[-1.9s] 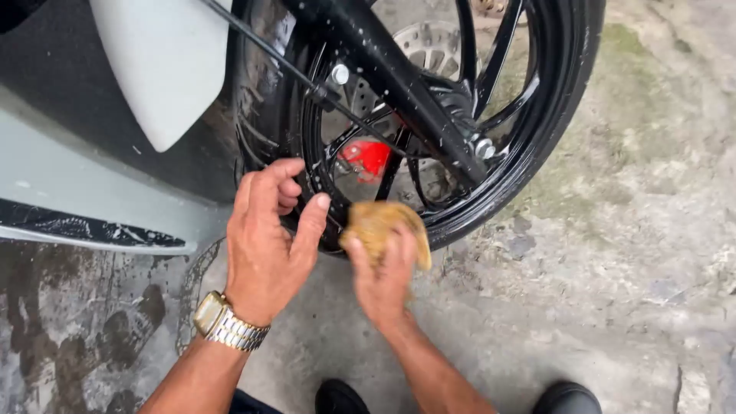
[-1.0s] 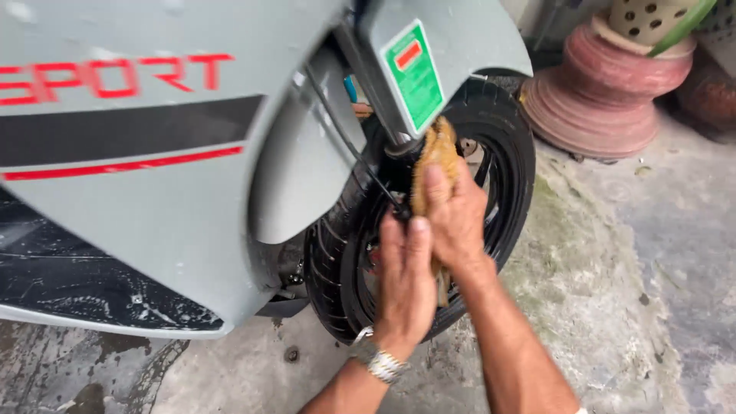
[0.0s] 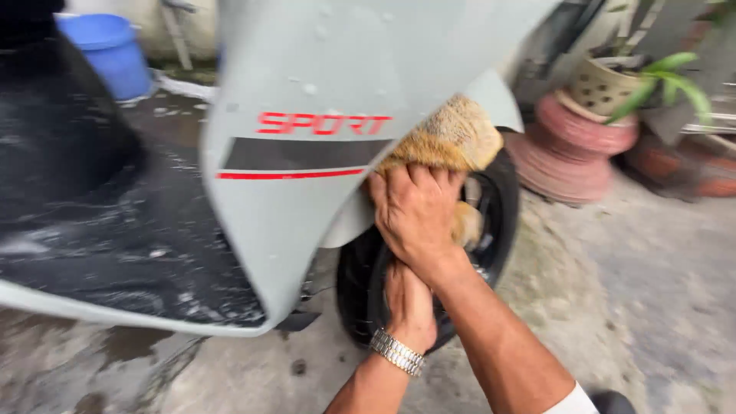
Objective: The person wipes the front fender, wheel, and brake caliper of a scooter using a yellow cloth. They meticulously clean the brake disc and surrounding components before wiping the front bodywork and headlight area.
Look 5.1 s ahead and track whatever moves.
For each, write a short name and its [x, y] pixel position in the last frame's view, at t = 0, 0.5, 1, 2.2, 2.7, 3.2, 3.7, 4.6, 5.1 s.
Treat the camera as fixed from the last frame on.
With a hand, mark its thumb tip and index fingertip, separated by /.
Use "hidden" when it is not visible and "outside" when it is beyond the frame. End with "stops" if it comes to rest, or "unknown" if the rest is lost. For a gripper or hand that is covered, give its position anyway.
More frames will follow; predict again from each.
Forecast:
yellow cloth: [443, 147] [505, 129] [492, 101] [551, 140] [626, 235] [613, 311] [577, 176] [517, 93] [494, 109]
left hand: [414, 227]/[426, 229] [429, 232]/[426, 205] [502, 189]/[490, 146] [615, 226]/[526, 193] [675, 269]/[611, 196] [625, 325]/[539, 250] [708, 373]/[716, 301] [572, 83]/[518, 84] [538, 128]/[509, 109]
right hand: [371, 175]/[395, 189] [431, 168]/[443, 155] [534, 46]/[514, 40] [555, 85]/[556, 98] [601, 177]/[588, 182] [604, 233]/[586, 216] [566, 197]/[572, 181] [503, 105]/[476, 125] [479, 125]/[462, 112]

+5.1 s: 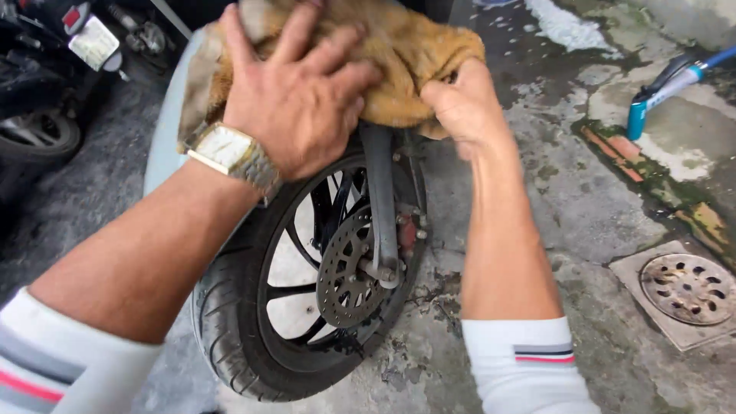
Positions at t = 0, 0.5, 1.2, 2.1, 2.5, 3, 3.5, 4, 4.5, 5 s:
yellow cloth: [368, 63] [421, 55] [399, 176] [382, 183] [409, 227] [415, 165] [417, 149] [437, 113] [515, 75] [412, 52]
right hand: [417, 96]/[417, 71] [430, 41]/[417, 56] [394, 193]/[405, 175] [396, 215]/[390, 205] [385, 231]/[409, 251] [431, 166]/[424, 168] [416, 120]/[405, 141] [422, 111]/[414, 113] [461, 125]/[465, 102] [413, 7]/[392, 23]

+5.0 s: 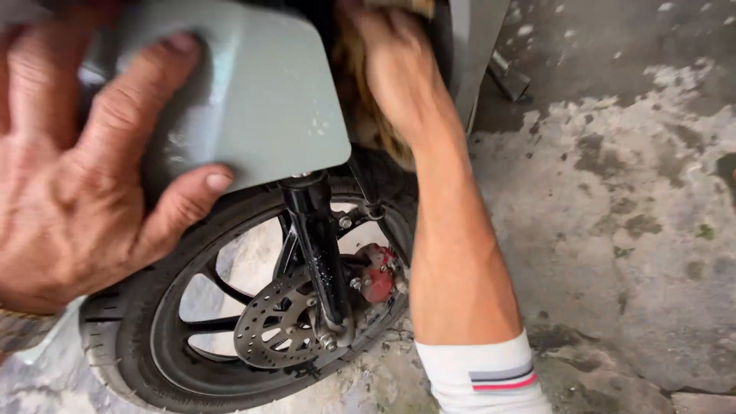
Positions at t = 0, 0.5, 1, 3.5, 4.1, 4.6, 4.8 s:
yellow cloth: [362, 80] [416, 78] [394, 62] [450, 279] [392, 321] [357, 350] [372, 311]
left hand: [226, 182]/[177, 47] [343, 190]/[380, 99] [374, 170]/[374, 67] [327, 244]/[342, 202] [271, 329]/[255, 286] [255, 332]/[250, 287] [264, 325]/[261, 283]
right hand: [352, 10]/[341, 24] [369, 122]/[375, 70] [366, 47]/[361, 59] [474, 255]/[470, 241] [330, 321]/[355, 297] [342, 331]/[335, 331] [326, 336]/[360, 315]

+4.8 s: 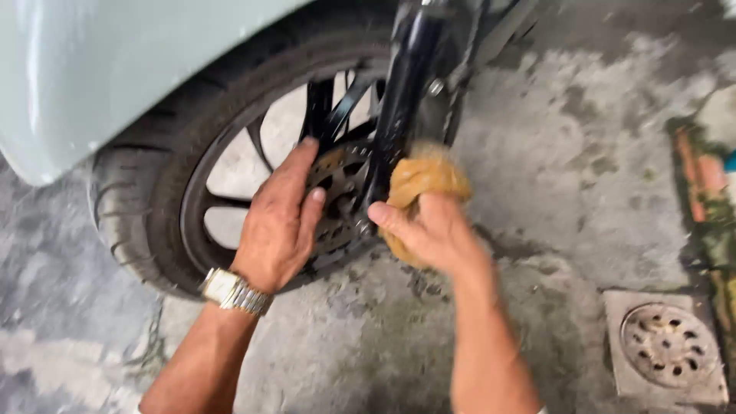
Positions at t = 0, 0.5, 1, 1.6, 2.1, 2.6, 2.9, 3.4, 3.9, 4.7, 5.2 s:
yellow cloth: [423, 190] [418, 175] [417, 197] [395, 221] [411, 215] [398, 186] [395, 260] [441, 211] [478, 141] [414, 221] [419, 201]
left hand: [316, 190]/[314, 144] [324, 188]/[317, 141] [326, 184]/[316, 140] [334, 191]/[316, 143] [333, 186]/[322, 143] [301, 182]/[314, 146] [306, 189]/[310, 147] [322, 190]/[315, 146] [329, 189]/[319, 148] stops
right hand: [380, 209]/[398, 199] [360, 206]/[408, 189] [355, 224]/[384, 213] [335, 199]/[369, 203] [338, 195]/[364, 200] [326, 218]/[330, 207] [381, 258]/[399, 238] [415, 227]/[416, 221] [464, 137]/[452, 172] [379, 224]/[380, 256] [408, 234]/[400, 239]

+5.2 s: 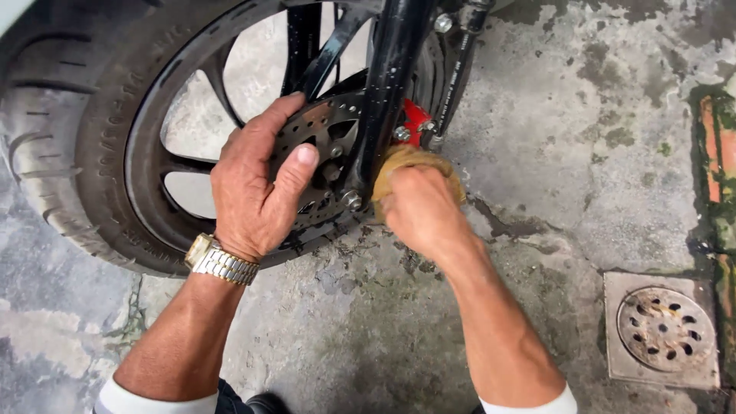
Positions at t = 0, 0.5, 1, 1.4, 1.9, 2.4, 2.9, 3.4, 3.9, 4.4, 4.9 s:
yellow cloth: [416, 173] [410, 173] [402, 184] [376, 184] [375, 191] [419, 81] [381, 161] [385, 182] [376, 216] [381, 214] [394, 193]
left hand: [308, 151]/[296, 99] [302, 153]/[294, 100] [301, 153]/[293, 101] [295, 149]/[296, 99] [292, 153]/[293, 100] [302, 151]/[292, 99] [303, 148]/[294, 97] [302, 150]/[294, 98] [313, 149]/[301, 100] [313, 153]/[297, 101] [308, 152]/[292, 100]
right hand: [401, 209]/[392, 214] [397, 184]/[404, 187] [380, 211]/[394, 215] [361, 208]/[385, 222] [353, 204]/[363, 183] [364, 100]/[388, 103] [350, 172]/[377, 154] [374, 187]/[386, 156] [367, 208]/[392, 202] [373, 209]/[383, 198] [369, 187]/[388, 177]

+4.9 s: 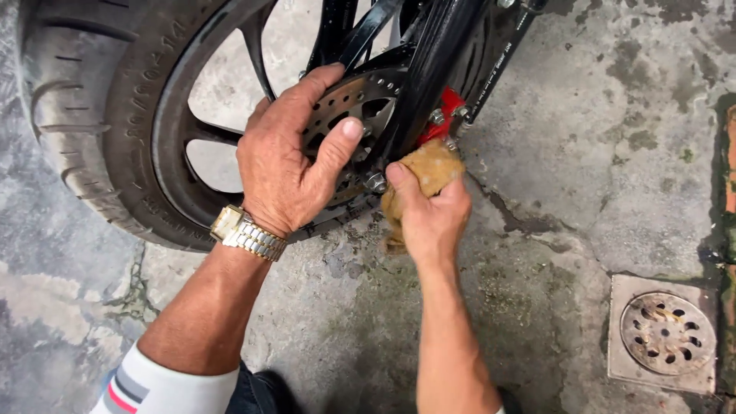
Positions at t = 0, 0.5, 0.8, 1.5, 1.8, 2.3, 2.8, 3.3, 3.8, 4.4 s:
yellow cloth: [422, 178] [410, 195] [407, 209] [459, 150] [447, 147] [444, 145] [413, 204] [400, 208] [400, 202] [387, 208]
left hand: [351, 125]/[334, 68] [353, 125]/[339, 69] [354, 124]/[339, 72] [362, 123]/[343, 71] [363, 121]/[341, 70] [364, 123]/[345, 72] [361, 130]/[344, 74] [363, 125]/[343, 72] [364, 128]/[339, 70] [369, 138]/[338, 78]
right hand: [397, 170]/[416, 161] [412, 182]/[413, 173] [426, 197]/[428, 189] [432, 159]/[419, 153] [409, 164]/[405, 167] [390, 158]/[422, 178] [425, 187]/[430, 187] [441, 169]/[398, 164] [411, 173]/[399, 190] [469, 162]/[408, 154]

